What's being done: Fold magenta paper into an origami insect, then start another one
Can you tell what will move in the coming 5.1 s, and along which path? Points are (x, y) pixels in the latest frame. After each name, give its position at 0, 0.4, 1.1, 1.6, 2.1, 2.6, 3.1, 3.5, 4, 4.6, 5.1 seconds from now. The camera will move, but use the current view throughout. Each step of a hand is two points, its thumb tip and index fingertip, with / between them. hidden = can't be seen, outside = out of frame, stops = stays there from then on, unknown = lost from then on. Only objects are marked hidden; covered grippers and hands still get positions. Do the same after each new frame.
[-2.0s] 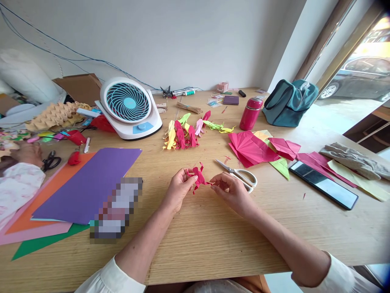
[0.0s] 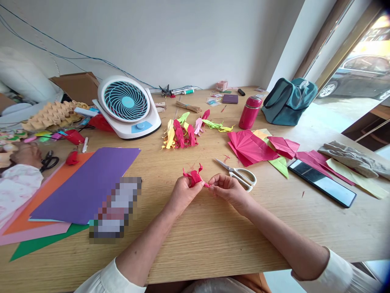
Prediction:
magenta origami insect: (194, 177) (195, 177) (196, 178) (197, 179) (202, 183) (211, 180) (216, 176) (217, 176) (213, 176) (218, 173) (217, 175)
left hand: (205, 183)/(202, 188) (204, 183)/(200, 188) (205, 184)/(201, 189) (206, 185)/(203, 188) (214, 190)/(209, 192) (206, 180)/(211, 186) (206, 189)/(206, 190) (202, 182)/(207, 186) (209, 189)/(209, 186) (213, 189)/(213, 192) (212, 190)/(211, 191)
right hand: (208, 189)/(211, 186) (208, 185)/(209, 185) (207, 185)/(210, 187) (213, 180)/(210, 189) (208, 187)/(208, 187) (212, 180)/(215, 183) (216, 174)/(219, 179) (217, 174)/(217, 176) (211, 183)/(216, 178) (211, 181)/(217, 180) (210, 185)/(215, 181)

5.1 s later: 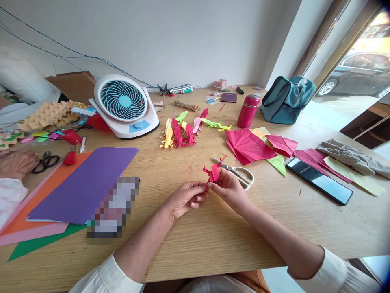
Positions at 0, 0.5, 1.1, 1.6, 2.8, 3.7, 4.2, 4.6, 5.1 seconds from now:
magenta origami insect: (214, 174) (214, 173) (214, 174) (213, 174) (192, 172) (195, 179) (198, 178) stops
left hand: (210, 189)/(208, 190) (211, 189)/(207, 192) (211, 189)/(207, 192) (202, 190)/(203, 193) (193, 172)/(191, 173) (188, 186)/(185, 188) (189, 187)/(192, 190) (189, 189)/(194, 192) (188, 189)/(196, 186)
right hand: (207, 184)/(212, 180) (207, 183)/(212, 180) (207, 182)/(213, 181) (206, 183)/(212, 181) (214, 176)/(214, 169) (209, 188)/(206, 188) (210, 187)/(206, 189) stops

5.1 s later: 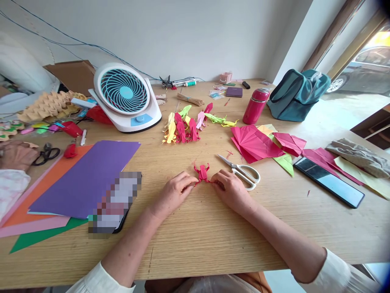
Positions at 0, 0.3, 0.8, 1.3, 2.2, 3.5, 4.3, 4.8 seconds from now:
left hand: (191, 186)/(200, 183) (194, 188)/(198, 185) (197, 185)/(198, 188) (198, 184)/(194, 191) (197, 183)/(201, 184) (192, 190)/(201, 186) (180, 189)/(199, 186) (178, 191)/(197, 185)
right hand: (216, 183)/(212, 185) (216, 183)/(212, 186) (217, 182)/(213, 184) (218, 181)/(214, 183) (212, 183)/(203, 180) (206, 188)/(195, 182) stops

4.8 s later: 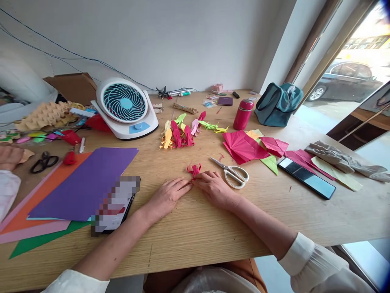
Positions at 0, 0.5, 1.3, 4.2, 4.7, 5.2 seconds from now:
magenta origami insect: (195, 171) (193, 170) (194, 169) (192, 167) (193, 164) (187, 155)
left hand: (175, 192)/(193, 185) (181, 195)/(193, 185) (184, 187)/(187, 185) unknown
right hand: (201, 187)/(190, 182) (204, 185)/(192, 180) (212, 177)/(206, 177) (209, 174)/(204, 173) (205, 171)/(202, 171) (196, 161)/(195, 161)

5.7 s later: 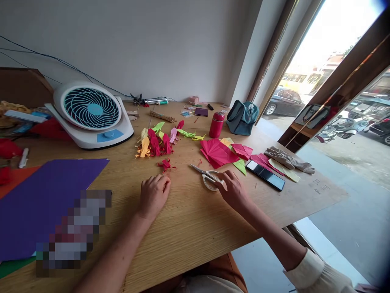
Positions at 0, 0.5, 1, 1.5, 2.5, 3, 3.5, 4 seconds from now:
white-handled scissors: (208, 177) (201, 166) (205, 163) stops
creased magenta paper sheet: (218, 152) (218, 152) (218, 152) (218, 149) (207, 157) (210, 153) (211, 155) (207, 158)
left hand: (168, 183)/(169, 186) (168, 185)/(169, 187) (167, 185)/(168, 188) (168, 186)/(169, 189) (166, 187)/(167, 190) (165, 187)/(167, 190) (170, 190)/(172, 193) (165, 176)/(162, 171)
right hand: (218, 183)/(214, 177) (209, 172)/(207, 168) (226, 168)/(222, 162) (233, 158)/(228, 154) (212, 173)/(208, 170) (218, 166)/(214, 165) (221, 162)/(217, 160) (210, 172)/(208, 172)

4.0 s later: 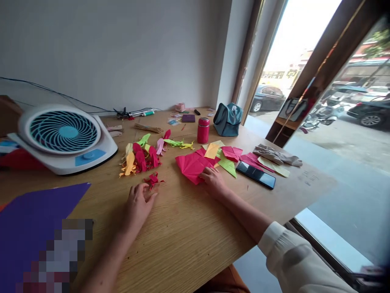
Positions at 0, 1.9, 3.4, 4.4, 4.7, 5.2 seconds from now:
magenta origami insect: (153, 180) (126, 189) stops
creased magenta paper sheet: (195, 166) (164, 195) (173, 215) (170, 214) stops
left hand: (153, 192)/(149, 187) (165, 197)/(168, 193) (162, 235)/(178, 219) (177, 215)/(175, 223) (175, 213)/(172, 221) (173, 210)/(170, 213)
right hand: (201, 180)/(199, 180) (189, 205)/(177, 206) (201, 209)/(190, 208) (198, 212)/(199, 210) (195, 205)/(204, 211) (192, 202)/(201, 207)

